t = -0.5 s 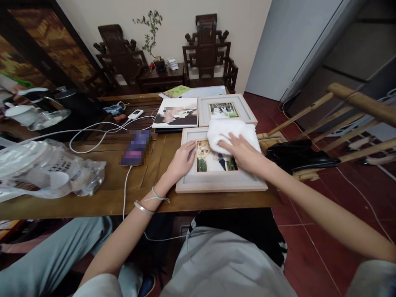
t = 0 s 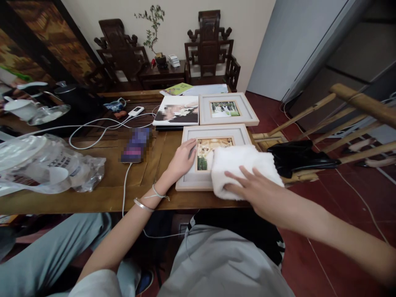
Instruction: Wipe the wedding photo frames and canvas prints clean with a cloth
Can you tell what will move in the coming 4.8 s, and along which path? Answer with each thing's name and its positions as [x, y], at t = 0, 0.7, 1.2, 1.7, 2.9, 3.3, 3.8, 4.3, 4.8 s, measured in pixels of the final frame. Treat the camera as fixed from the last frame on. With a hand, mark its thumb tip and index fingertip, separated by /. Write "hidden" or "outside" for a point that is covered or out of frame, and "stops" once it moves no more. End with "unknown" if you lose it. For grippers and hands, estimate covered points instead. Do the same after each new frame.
white fluffy cloth: [244, 172] [235, 134] [236, 166] [236, 145] [241, 165] [224, 164] [274, 162] [259, 139] [248, 157]
right hand: [257, 195]/[221, 187] [235, 148]/[216, 142] [246, 186]/[213, 177] [239, 161]/[215, 157] [239, 183]/[218, 181] [218, 183]/[202, 181] [269, 181]/[247, 177] [256, 155]/[239, 151] [248, 173]/[225, 165]

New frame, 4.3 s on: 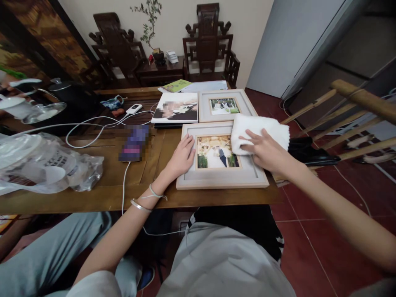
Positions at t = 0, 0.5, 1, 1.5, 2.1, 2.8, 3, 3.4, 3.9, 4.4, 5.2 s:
white fluffy cloth: [259, 136] [248, 154] [217, 124] [259, 158] [234, 122] [238, 154] [234, 125] [242, 155] [233, 136] [238, 162] [231, 139]
right hand: [256, 153]/[238, 148] [248, 170]/[225, 163] [215, 134]/[201, 135] [264, 172]/[237, 170] [238, 137]/[219, 130] [246, 173]/[217, 164] [237, 141]/[216, 132] [246, 174]/[219, 169] [236, 153]/[213, 143] [246, 178]/[216, 174] [236, 152]/[213, 150]

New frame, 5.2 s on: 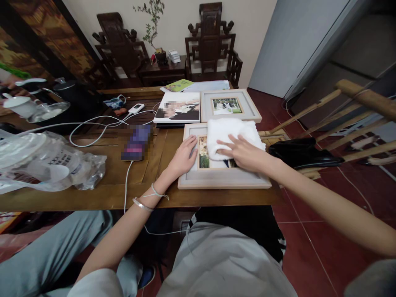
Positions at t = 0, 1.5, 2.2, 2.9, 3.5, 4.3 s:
white fluffy cloth: [233, 139] [218, 150] [256, 178] [208, 124] [258, 129] [242, 124]
left hand: [197, 149]/[200, 139] [192, 141]/[196, 132] [191, 153]/[188, 142] [187, 161]/[201, 153] [189, 160]/[198, 147] [190, 157]/[200, 143]
right hand: [238, 153]/[215, 150] [213, 165]/[193, 164] [279, 206]/[241, 201] [202, 135]/[189, 133] [256, 142]/[238, 143] [243, 138]/[224, 132]

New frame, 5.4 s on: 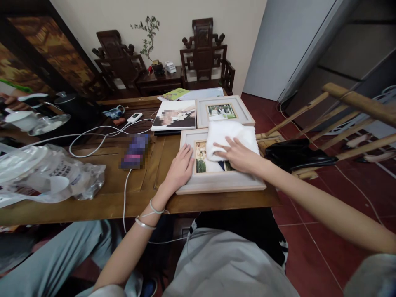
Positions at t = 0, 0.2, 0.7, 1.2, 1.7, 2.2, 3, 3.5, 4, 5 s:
white fluffy cloth: [232, 141] [240, 172] [229, 136] [222, 175] [209, 133] [240, 164] [258, 163] [244, 136] [239, 146] [258, 144]
left hand: [193, 158]/[195, 149] [191, 158]/[195, 149] [186, 160]/[195, 148] [192, 152]/[195, 145] [192, 151]/[191, 139] [196, 155]/[194, 146] stops
right hand: [233, 156]/[212, 152] [249, 191]/[217, 190] [229, 151]/[211, 146] [222, 193]/[198, 192] [200, 147]/[192, 144] [239, 182]/[219, 182] [259, 183]/[238, 180] [244, 149]/[229, 148] [243, 157]/[220, 146] [260, 155]/[239, 159]

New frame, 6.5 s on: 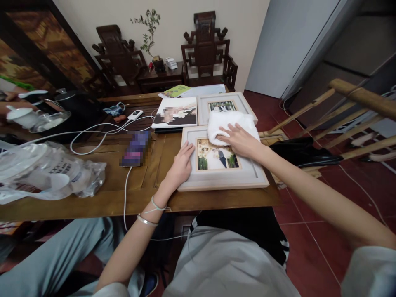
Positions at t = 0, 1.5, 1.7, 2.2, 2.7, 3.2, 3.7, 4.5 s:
white fluffy cloth: [233, 129] [235, 180] [228, 146] [228, 166] [215, 137] [221, 163] [253, 163] [256, 129]
left hand: [187, 159]/[196, 146] [189, 159]/[197, 147] [192, 156]/[197, 146] [194, 155]/[196, 147] [193, 150]/[193, 139] [192, 152]/[195, 142] [196, 155]/[198, 147] [196, 156]/[198, 146]
right hand: [233, 141]/[215, 137] [243, 200]/[210, 197] [231, 160]/[207, 156] [230, 182]/[204, 182] [204, 148]/[195, 147] [211, 183]/[194, 178] [244, 181]/[226, 180] [250, 145]/[236, 138]

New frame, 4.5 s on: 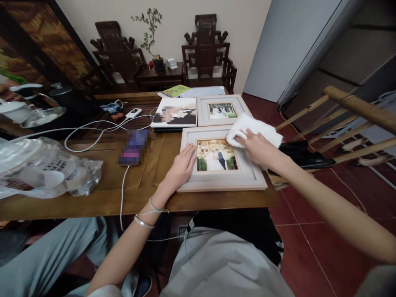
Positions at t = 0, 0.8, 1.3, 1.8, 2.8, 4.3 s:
white fluffy cloth: [254, 132] [264, 168] [266, 167] [240, 174] [240, 174] [274, 154]
light wooden frame with golden-toned wedding photo: [217, 155] [215, 155] [212, 124] [210, 91] [223, 106] [226, 102]
left hand: [196, 156]/[198, 147] [188, 157]/[180, 143] unknown
right hand: [249, 147]/[235, 140] [278, 193]/[243, 188] [288, 187]/[262, 180] [273, 89]/[258, 109] [246, 109]/[250, 108] [304, 125]/[286, 130]

